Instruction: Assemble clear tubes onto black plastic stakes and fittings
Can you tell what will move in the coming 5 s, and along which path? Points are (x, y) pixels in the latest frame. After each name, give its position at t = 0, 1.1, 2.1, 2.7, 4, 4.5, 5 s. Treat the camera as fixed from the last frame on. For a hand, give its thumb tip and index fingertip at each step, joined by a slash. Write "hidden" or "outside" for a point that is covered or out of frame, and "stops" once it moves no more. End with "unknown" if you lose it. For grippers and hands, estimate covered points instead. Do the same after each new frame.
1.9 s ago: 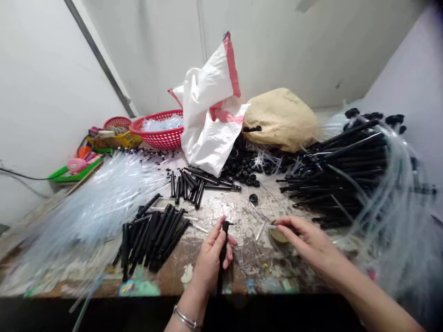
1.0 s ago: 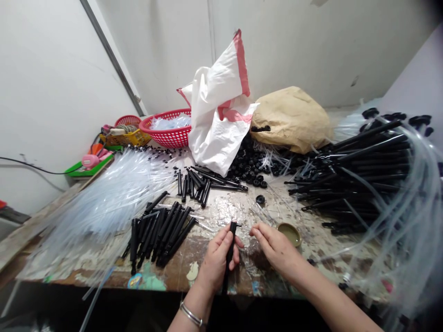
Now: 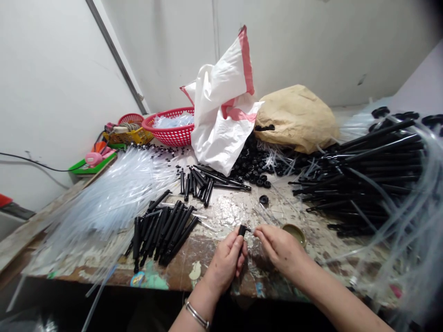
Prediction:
black plastic stake: (237, 253) (172, 229) hidden hidden hidden hidden hidden
black plastic stake: (231, 188) (231, 188) (226, 225) (228, 253) stops
short clear tube: (254, 232) (192, 209) hidden hidden hidden hidden hidden
short clear tube: hidden hidden hidden (262, 203) (250, 223) (247, 223) (248, 228)
left hand: (243, 236)/(248, 245) (176, 221)/(178, 211) (223, 217)/(224, 213) (231, 230)/(235, 224) (229, 231)/(232, 218) (229, 231)/(233, 218) (235, 234)/(239, 222)
right hand: (259, 232)/(256, 242) (253, 240)/(247, 241) (234, 235)/(233, 233) (266, 203)/(265, 207) (255, 225)/(254, 227) (253, 226)/(252, 229) (251, 230)/(254, 241)

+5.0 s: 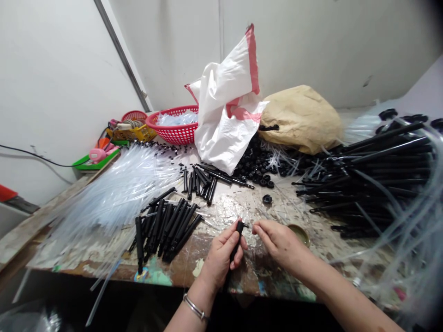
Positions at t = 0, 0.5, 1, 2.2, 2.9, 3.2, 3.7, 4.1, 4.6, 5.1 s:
black plastic stake: (233, 252) (232, 248) (234, 250) (233, 253) (155, 210) hidden hidden hidden hidden hidden
black plastic stake: (231, 180) (231, 180) (231, 180) (231, 180) (223, 178) (229, 183) (232, 233) (237, 242) stops
short clear tube: hidden hidden hidden hidden hidden hidden hidden (263, 209) (295, 224) (298, 229)
left hand: (240, 232)/(243, 220) (236, 229)/(239, 218) (237, 231)/(242, 219) (239, 237)/(238, 221) (163, 202)/(158, 193) (190, 207)/(189, 196) (237, 221)/(236, 214) (241, 228)/(242, 220) (242, 228)/(239, 216) (243, 229)/(236, 212)
right hand: (255, 229)/(258, 240) (262, 227)/(260, 236) (258, 230)/(257, 240) (252, 229)/(247, 231) (238, 188)/(237, 188) (238, 192)/(240, 194) (267, 224)/(262, 230) (263, 211)/(263, 213) (305, 223)/(300, 226) (307, 228)/(306, 236)

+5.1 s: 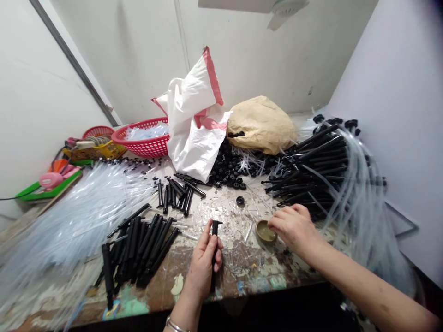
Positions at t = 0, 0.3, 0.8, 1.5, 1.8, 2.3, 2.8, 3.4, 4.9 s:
black plastic stake: (213, 253) (213, 255) (210, 256) (211, 256) (213, 254) (206, 258) (127, 235) hidden hidden
black plastic stake: (193, 187) (193, 187) (193, 187) (193, 187) (193, 187) (193, 187) (192, 192) (207, 202) (219, 248)
short clear tube: (267, 226) (240, 226) (228, 223) (230, 229) (231, 230) (225, 232) (151, 214) hidden hidden
left hand: (216, 236)/(211, 221) (215, 237)/(213, 222) (215, 238)/(214, 223) (217, 240)/(218, 225) (221, 240)/(222, 226) (215, 243)/(218, 228) (131, 227)/(132, 214) (184, 219)/(169, 200) (222, 238)/(221, 223)
right hand: (273, 224)/(273, 231) (250, 225)/(243, 227) (235, 224)/(230, 225) (234, 230)/(231, 236) (233, 230)/(231, 238) (226, 233)/(226, 240) (200, 199)/(197, 200) (218, 202)/(216, 202) (268, 226)/(270, 231)

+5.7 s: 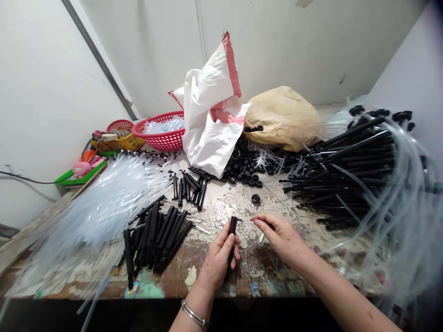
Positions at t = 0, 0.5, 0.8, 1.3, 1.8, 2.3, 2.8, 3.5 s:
black plastic stake: (229, 246) (229, 246) (229, 247) (230, 247) (228, 250) (136, 219) (138, 225) hidden
bunch of black plastic stakes: (190, 190) (190, 190) (190, 190) (190, 190) (190, 190) (190, 190) (190, 188) (226, 194)
short clear tube: (249, 219) (244, 220) (245, 223) (247, 225) (242, 223) (154, 202) hidden hidden
left hand: (233, 235)/(233, 220) (233, 235)/(234, 221) (234, 236)/(234, 221) (237, 237)/(239, 223) (229, 238)/(228, 220) (140, 213)/(141, 205) (141, 213)/(138, 208) (174, 227)/(177, 216)
right hand: (256, 221)/(251, 223) (252, 221)/(248, 222) (250, 225)/(246, 230) (249, 224)/(247, 233) (244, 223)/(241, 223) (201, 204)/(199, 198) (173, 194)/(180, 179) (215, 199)/(208, 193)

